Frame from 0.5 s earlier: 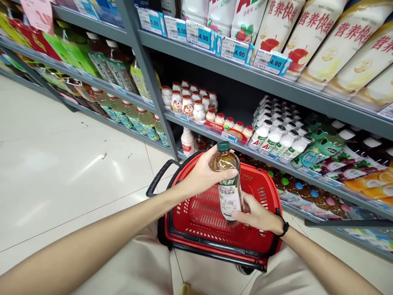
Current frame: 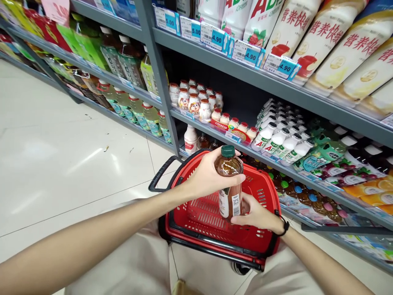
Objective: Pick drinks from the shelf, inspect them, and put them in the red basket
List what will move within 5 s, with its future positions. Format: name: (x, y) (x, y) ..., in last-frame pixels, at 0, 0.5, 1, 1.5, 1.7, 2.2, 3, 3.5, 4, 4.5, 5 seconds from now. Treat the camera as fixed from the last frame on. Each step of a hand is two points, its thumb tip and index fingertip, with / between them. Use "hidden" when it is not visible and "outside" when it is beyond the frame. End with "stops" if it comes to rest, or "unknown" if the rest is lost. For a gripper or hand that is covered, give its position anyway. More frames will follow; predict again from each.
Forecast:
green-capped amber tea bottle: (229, 184) (229, 179) (229, 182) (229, 180) (231, 181) (231, 173) (218, 178) (218, 177) (221, 174) (229, 170) (230, 165)
left hand: (245, 180)/(238, 156) (242, 169)/(238, 156) (240, 184)/(238, 166) (240, 179)/(238, 153) (229, 160)/(236, 140) (229, 155)/(233, 139) (218, 148)/(223, 157) (220, 145)/(224, 156) (214, 136)/(219, 146) (214, 136)/(223, 139) (224, 139)/(224, 141)
right hand: (230, 222)/(226, 199) (222, 211)/(226, 191) (222, 214)/(228, 195) (227, 222)/(229, 200) (237, 221)/(227, 196) (237, 203)/(237, 187) (229, 215)/(236, 187) (227, 212)/(232, 186) (228, 205)/(237, 187) (253, 179)/(235, 189) (252, 179)/(234, 183)

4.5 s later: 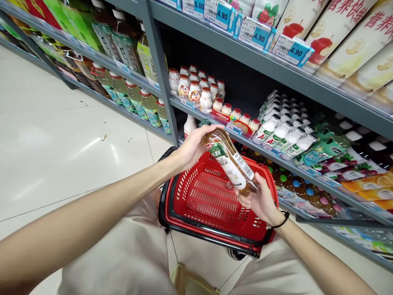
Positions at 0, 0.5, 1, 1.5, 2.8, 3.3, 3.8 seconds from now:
left hand: (217, 125)/(225, 129) (227, 129)/(227, 131) (219, 125)/(218, 129) (221, 126)/(224, 134) (210, 120)/(215, 131) (215, 123)/(220, 131) (226, 134)/(222, 137)
right hand: (254, 171)/(235, 180) (253, 171)/(234, 174) (252, 174)/(232, 185) (253, 176)/(236, 202) (250, 185)/(259, 174) (244, 190)/(257, 171) (255, 166)/(236, 184)

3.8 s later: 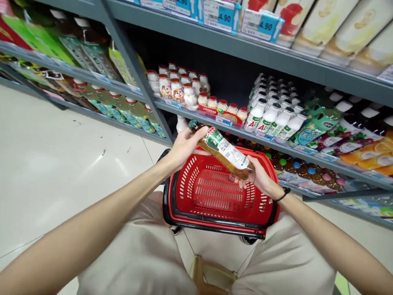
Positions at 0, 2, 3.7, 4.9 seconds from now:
green-capped amber tea bottle: (222, 151) (230, 174) (241, 176) hidden
pink-capped white AD milk bottle: hidden outside outside (230, 160)
left hand: (209, 126)/(208, 131) (233, 173)/(229, 168) outside (240, 160)/(235, 152)
right hand: (247, 154)/(231, 174) (248, 190)/(248, 186) (242, 194)/(245, 194) (237, 161)/(225, 170)

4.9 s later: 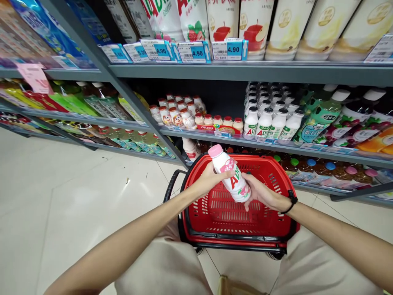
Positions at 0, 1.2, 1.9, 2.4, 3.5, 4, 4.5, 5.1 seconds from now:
pink-capped white AD milk bottle: (230, 175) (227, 172) (218, 171) (225, 179) (225, 183) stops
left hand: (238, 174)/(234, 164) (227, 170)/(226, 153) (212, 156)/(216, 146) (226, 179)/(222, 168) (229, 182)/(227, 173) stops
right hand: (239, 173)/(229, 184) (236, 194)/(242, 177) (231, 198)/(230, 193) (234, 210)/(240, 192) (230, 218)/(236, 198) stops

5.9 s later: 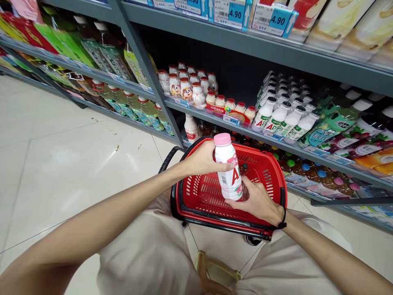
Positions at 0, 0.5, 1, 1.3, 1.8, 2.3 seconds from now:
pink-capped white AD milk bottle: (228, 168) (228, 168) (229, 165) (228, 157) (229, 156) (232, 152)
left hand: (236, 168)/(232, 160) (236, 168)/(233, 160) (233, 151)/(227, 151) (226, 133)/(227, 138) (214, 122)/(221, 131) (212, 124)/(220, 132)
right hand: (228, 200)/(233, 184) (227, 201)/(233, 184) (229, 197)/(232, 184) (230, 187)/(236, 173) (235, 180)/(243, 162) (243, 172)/(252, 156)

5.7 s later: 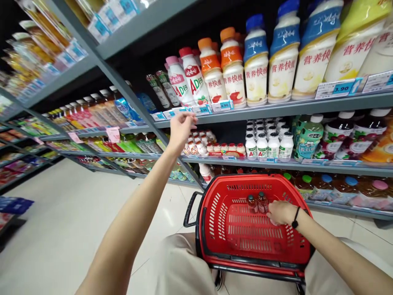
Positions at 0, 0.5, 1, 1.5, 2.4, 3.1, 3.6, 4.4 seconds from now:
pink-capped white AD milk bottle: (179, 82) (157, 87) (129, 94) (214, 205) (221, 197) (223, 207) (229, 207) (230, 208)
right hand: (269, 214)/(272, 215) (264, 219)/(269, 217) (258, 216)/(256, 209) (233, 212)/(233, 206) (225, 230)/(228, 219) (232, 247)/(229, 235) (239, 245)/(234, 232) (240, 246)/(237, 235)

